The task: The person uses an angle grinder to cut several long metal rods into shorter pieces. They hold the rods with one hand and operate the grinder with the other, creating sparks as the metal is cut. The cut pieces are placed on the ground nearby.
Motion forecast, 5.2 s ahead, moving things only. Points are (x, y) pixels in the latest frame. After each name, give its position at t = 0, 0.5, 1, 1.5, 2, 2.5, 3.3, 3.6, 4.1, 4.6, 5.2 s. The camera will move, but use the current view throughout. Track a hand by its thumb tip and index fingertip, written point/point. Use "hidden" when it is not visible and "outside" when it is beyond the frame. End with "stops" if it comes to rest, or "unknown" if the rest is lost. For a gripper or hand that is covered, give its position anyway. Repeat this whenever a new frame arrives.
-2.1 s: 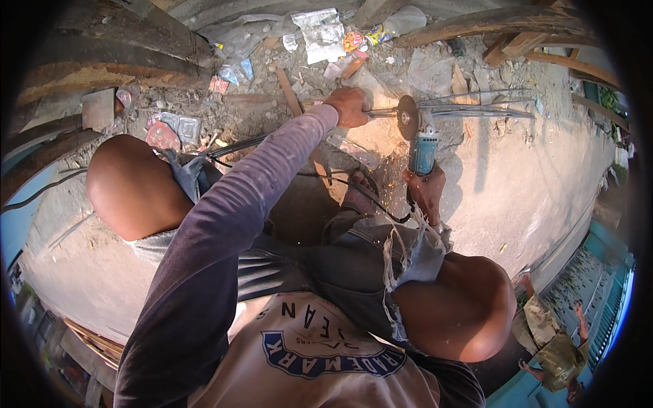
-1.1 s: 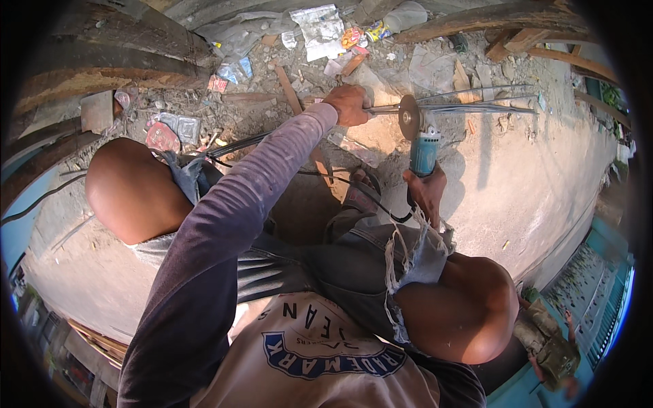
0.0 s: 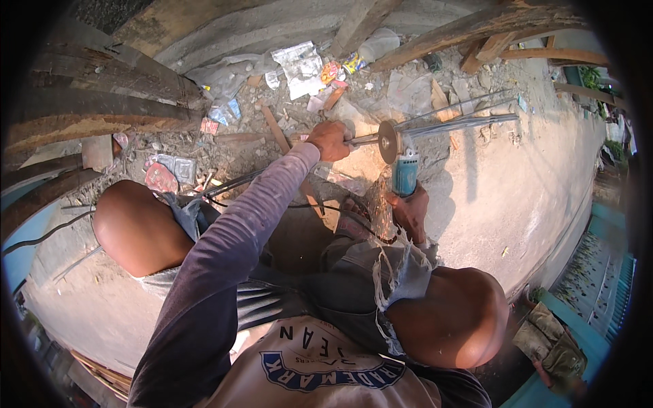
teal angle grinder: (404, 171) (403, 172) (403, 172) (405, 173) (404, 172) (404, 170) (411, 182) (432, 204) (440, 215) (444, 217) (445, 223)
bundle of long metal rods: (351, 141) (350, 141) (350, 140) (351, 141) (349, 141) (350, 139) (347, 143) (310, 163) (315, 158) (302, 160) (267, 171)
left hand: (350, 150)/(346, 145) (351, 149)/(344, 145) (352, 149)/(345, 144) (352, 148)/(345, 143) (354, 149)/(345, 143) (351, 148)/(346, 141) (349, 150)/(346, 143) (346, 155)/(346, 149) (355, 153)/(360, 148) (344, 155)/(343, 137) (243, 191)/(231, 185)
right hand: (388, 192)/(402, 185) (389, 193)/(402, 186) (389, 194)/(401, 187) (390, 193)/(401, 188) (389, 193)/(400, 187) (390, 191)/(401, 187) (396, 201)/(404, 196) (412, 217)/(418, 216) (417, 224)/(423, 225) (421, 223)/(425, 224) (425, 227)/(428, 230)

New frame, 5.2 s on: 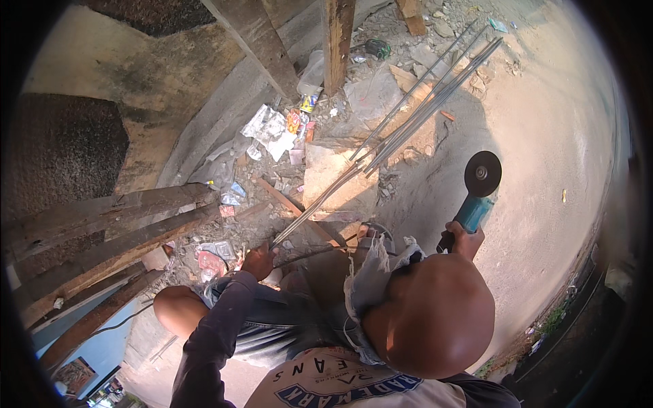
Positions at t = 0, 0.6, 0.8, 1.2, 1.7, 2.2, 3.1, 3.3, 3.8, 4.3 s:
teal angle grinder: (473, 209) (498, 257) (496, 271) (496, 282) (497, 288) (499, 284) (488, 220) (491, 225) (482, 227) (482, 223)
bundle of long metal rods: (294, 224) (380, 140) (401, 129) (405, 125) (402, 124) (418, 121) (323, 196) (331, 190) (339, 194) (334, 201)
left hand: (278, 249)/(268, 246) (381, 137)/(373, 145) (427, 99)/(415, 109) (477, 56)/(467, 60) (475, 56)/(468, 57) (465, 65)/(458, 57) (292, 222)/(287, 234) (297, 225)/(289, 233) (300, 230)/(292, 238) (301, 234)/(292, 244)
right hand: (451, 223)/(459, 223) (478, 266)/(482, 267) (477, 277)/(480, 278) (481, 286)/(481, 289) (483, 290)/(479, 293) (485, 286)/(484, 289) (464, 233)/(465, 230) (462, 240)/(466, 237) (456, 238)/(463, 236) (456, 237)/(463, 235)

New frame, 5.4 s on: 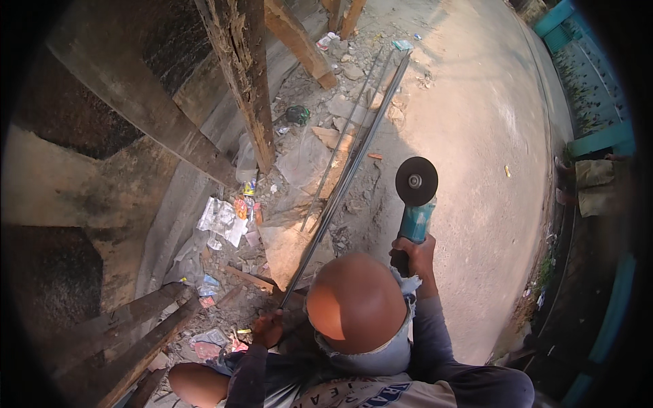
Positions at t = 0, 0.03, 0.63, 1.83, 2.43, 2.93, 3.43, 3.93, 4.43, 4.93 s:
teal angle grinder: (414, 219) (412, 217) (409, 209) (397, 210) (383, 226) (381, 221) (356, 229) (353, 227) (353, 224) (352, 221)
bundle of long metal rods: (300, 270) (299, 270) (311, 248) (304, 278) (299, 280) (295, 275) stops
left hand: (278, 311)/(277, 318) (278, 312)/(277, 318) (279, 312)/(279, 319) (287, 308)/(285, 321) (285, 305)/(284, 320) (281, 299)/(277, 319) (280, 297)/(275, 315) (281, 297)/(277, 314) (281, 295)/(277, 311) (285, 294)/(282, 306)
right hand: (396, 243)/(402, 239) (394, 241)/(400, 237) (391, 232)/(397, 228) (382, 233)/(389, 229) (384, 252)/(390, 238) (386, 248)/(391, 233) (367, 252)/(372, 234) stops

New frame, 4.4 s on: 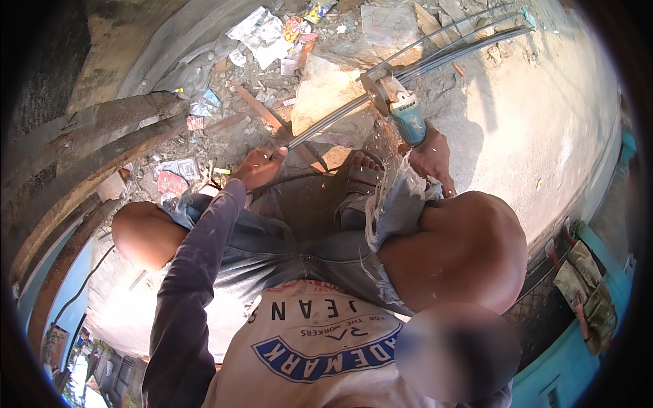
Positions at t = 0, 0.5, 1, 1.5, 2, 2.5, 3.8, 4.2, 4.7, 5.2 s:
teal angle grinder: (405, 115) (408, 112) (408, 113) (407, 110) (409, 113) (409, 115) (413, 119) (417, 121) stops
left hand: (284, 148)/(269, 165) (289, 148)/(277, 161) (290, 150)/(280, 158) stops

